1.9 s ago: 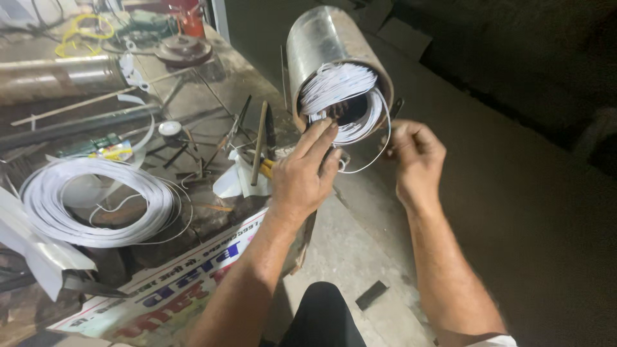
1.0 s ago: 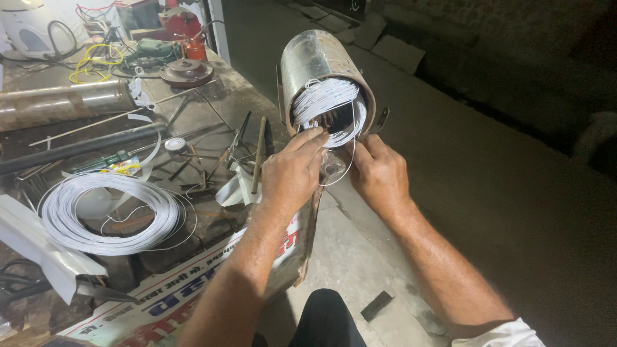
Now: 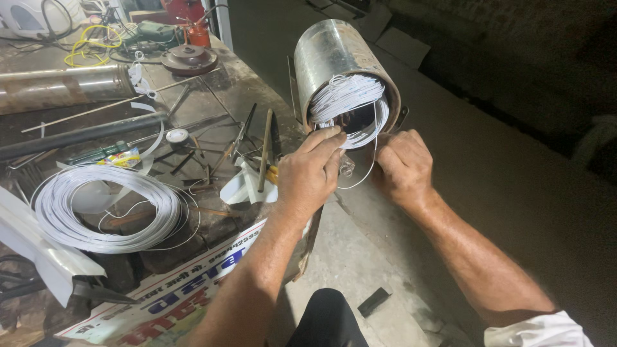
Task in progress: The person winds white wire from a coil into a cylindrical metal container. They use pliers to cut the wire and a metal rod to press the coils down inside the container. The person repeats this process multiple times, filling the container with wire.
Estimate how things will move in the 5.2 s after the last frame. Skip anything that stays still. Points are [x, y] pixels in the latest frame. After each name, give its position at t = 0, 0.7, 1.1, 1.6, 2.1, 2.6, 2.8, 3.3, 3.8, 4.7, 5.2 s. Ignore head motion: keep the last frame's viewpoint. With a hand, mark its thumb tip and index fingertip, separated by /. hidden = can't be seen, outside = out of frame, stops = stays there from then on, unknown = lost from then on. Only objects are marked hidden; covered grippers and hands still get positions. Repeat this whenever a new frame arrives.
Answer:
steel cylindrical motor housing: [340, 67] [340, 67] [340, 67] [340, 67] [340, 67] [344, 72] [342, 75] [350, 74] [356, 74] [350, 71] [350, 71]
white wire winding with looped ends: [351, 114] [353, 115] [351, 113] [350, 112] [353, 116] [354, 117] [355, 118] [363, 110] [367, 111] [359, 113] [357, 112]
left hand: [342, 150]/[344, 138] [341, 152]/[344, 139] [340, 153]/[343, 139] [338, 152]/[343, 139] [324, 161]/[317, 140] [342, 167]/[340, 139] [345, 165]/[338, 135] [378, 140]/[372, 137] [390, 137]/[372, 141] [364, 170]/[363, 131] [357, 152]/[356, 129]
right hand: [374, 152]/[379, 156] [382, 145]/[383, 138] [386, 135]/[376, 128] [381, 141]/[373, 130] [403, 165]/[392, 146] [397, 176]/[416, 157] [409, 160]/[425, 155] [405, 133]/[412, 121] [408, 143]/[410, 120] [388, 156]/[389, 155] [374, 149]/[377, 154]

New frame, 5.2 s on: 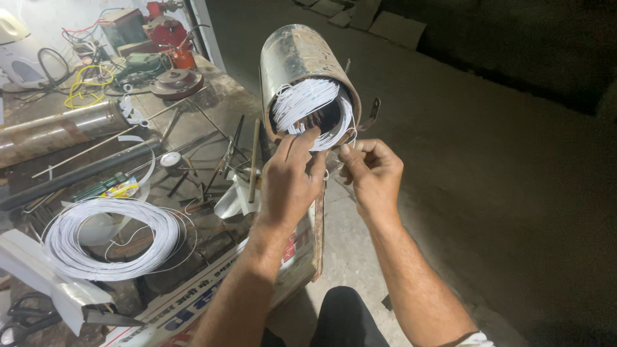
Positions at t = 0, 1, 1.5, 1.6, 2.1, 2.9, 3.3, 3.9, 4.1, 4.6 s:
left hand: [322, 154]/[315, 131] [339, 159]/[324, 143] [333, 156]/[324, 150] [334, 156]/[324, 149] [331, 158]/[327, 153] [296, 152]/[272, 130] [292, 123]/[267, 84] [288, 109]/[275, 93] [280, 109]/[270, 89] [295, 118]/[278, 106]
right hand: [342, 147]/[346, 151] [360, 137]/[341, 123] [353, 141]/[336, 130] [352, 139]/[336, 129] [363, 137]/[347, 130] [362, 144]/[375, 106] [313, 109]/[308, 63] [302, 92]/[312, 67] [307, 102]/[303, 69] [315, 88]/[309, 67]

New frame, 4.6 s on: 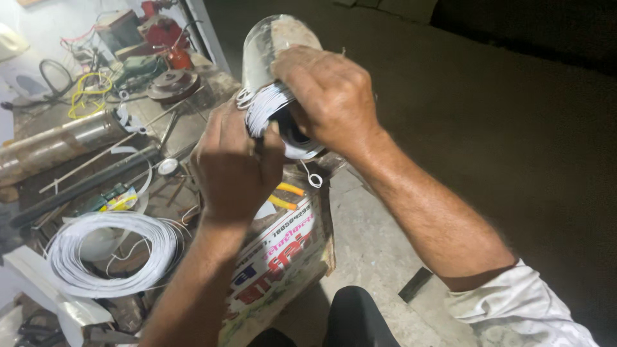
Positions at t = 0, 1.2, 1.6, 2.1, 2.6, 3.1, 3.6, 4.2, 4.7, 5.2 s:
steel cylindrical motor housing: [281, 67] [297, 75] [287, 71] [283, 66] [271, 80] stops
white wire winding with looped ends: [281, 121] [293, 124] [306, 113] [310, 112] [302, 113] [305, 111] [307, 109] [308, 115] stops
left hand: [269, 123]/[251, 111] [271, 109]/[265, 90] [279, 111]/[266, 96] [283, 109]/[269, 96] [302, 157]/[287, 152] [331, 151]/[324, 134] [330, 148]/[323, 130] [270, 217]/[251, 192] [271, 215]/[267, 207] [259, 169]/[249, 153]
right hand: [293, 88]/[280, 66] [288, 93]/[291, 68] [312, 143]/[339, 96] [322, 144]/[338, 103] [357, 134]/[359, 117] [355, 130]/[336, 122] [356, 135]/[332, 121] [420, 183]/[418, 174] outside outside

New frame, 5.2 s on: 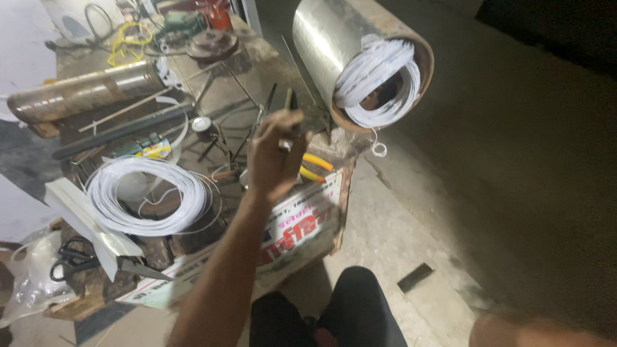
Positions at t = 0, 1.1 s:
steel cylindrical motor housing: [357, 42] [393, 35]
white wire winding with looped ends: [379, 83] [472, 34]
left hand: [308, 133]/[300, 114] [413, 103]/[404, 91]
right hand: outside/[444, 311] [394, 275]/[394, 260]

